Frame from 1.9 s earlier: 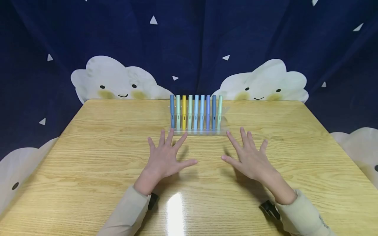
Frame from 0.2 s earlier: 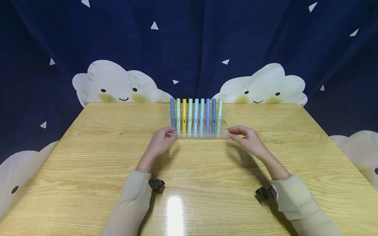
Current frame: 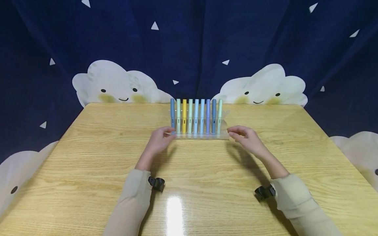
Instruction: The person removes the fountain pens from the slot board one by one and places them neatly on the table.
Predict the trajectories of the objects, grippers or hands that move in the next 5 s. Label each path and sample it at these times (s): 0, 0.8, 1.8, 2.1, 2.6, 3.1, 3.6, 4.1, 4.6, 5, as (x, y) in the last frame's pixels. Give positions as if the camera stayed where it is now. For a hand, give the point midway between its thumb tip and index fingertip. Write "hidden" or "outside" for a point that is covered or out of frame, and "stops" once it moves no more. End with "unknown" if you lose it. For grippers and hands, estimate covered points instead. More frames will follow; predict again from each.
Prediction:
mint green fountain pen: (220, 117) (220, 117) (220, 117) (220, 117) (220, 116) (221, 114) (223, 111) (231, 111) (235, 116) (235, 119)
right hand: (229, 131) (227, 125) (222, 119) (220, 119) (220, 118) (221, 113) (223, 109) (231, 107) (237, 109) (238, 113)

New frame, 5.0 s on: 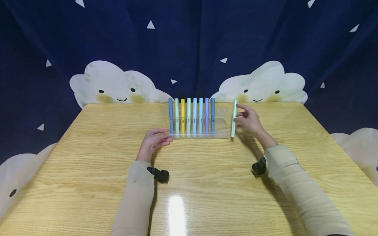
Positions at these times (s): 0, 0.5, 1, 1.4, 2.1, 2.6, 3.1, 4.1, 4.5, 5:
mint green fountain pen: (234, 118) (234, 125) (234, 128) (233, 129) (234, 135) stops
right hand: (237, 112) (236, 118) (236, 123) (234, 125) (236, 123) (237, 118) (232, 117) (218, 118) (215, 118) (213, 118)

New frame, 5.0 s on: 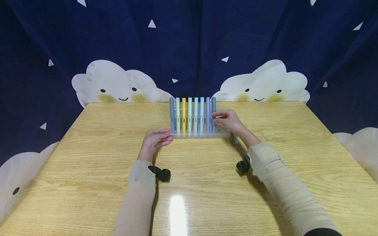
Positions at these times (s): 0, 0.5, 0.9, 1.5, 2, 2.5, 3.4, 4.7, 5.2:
dark blue fountain pen: (214, 115) (215, 114) (217, 111) (224, 110) (231, 111) (239, 114) (244, 125) (242, 129) (243, 131)
right hand: (214, 118) (215, 116) (218, 111) (224, 111) (231, 110) (239, 111) (246, 118) (243, 124) (244, 119)

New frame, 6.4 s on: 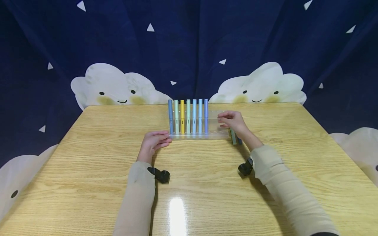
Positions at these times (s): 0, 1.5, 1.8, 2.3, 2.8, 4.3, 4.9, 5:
lavender fountain pen: (206, 117) (206, 117) (207, 116) (208, 113) (212, 113) (240, 118) (246, 124) (246, 126)
right hand: (220, 118) (206, 120) (206, 119) (208, 114) (212, 113) (240, 115) (247, 119) (247, 121)

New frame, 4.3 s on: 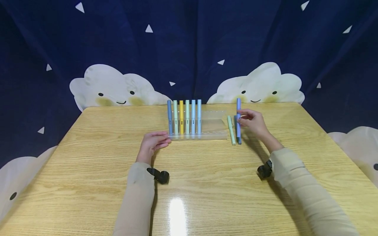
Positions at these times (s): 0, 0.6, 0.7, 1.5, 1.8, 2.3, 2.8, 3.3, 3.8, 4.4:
lavender fountain pen: (239, 118) (244, 124) (244, 126) (244, 130) stops
right hand: (239, 115) (246, 119) (246, 121) (245, 126) (245, 126) (245, 120) (237, 117) (225, 118) (213, 118) (205, 118)

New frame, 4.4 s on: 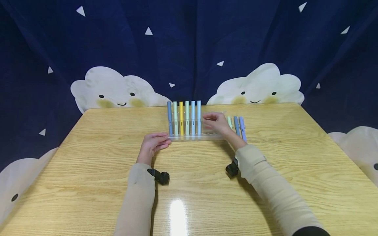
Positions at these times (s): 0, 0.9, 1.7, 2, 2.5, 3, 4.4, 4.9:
light blue fountain pen: (199, 118) (199, 118) (197, 117) (188, 133) (210, 137) (206, 139) (218, 116) (232, 117)
right hand: (205, 119) (200, 119) (200, 117) (197, 122) (200, 129) (202, 136) (217, 113) (231, 114)

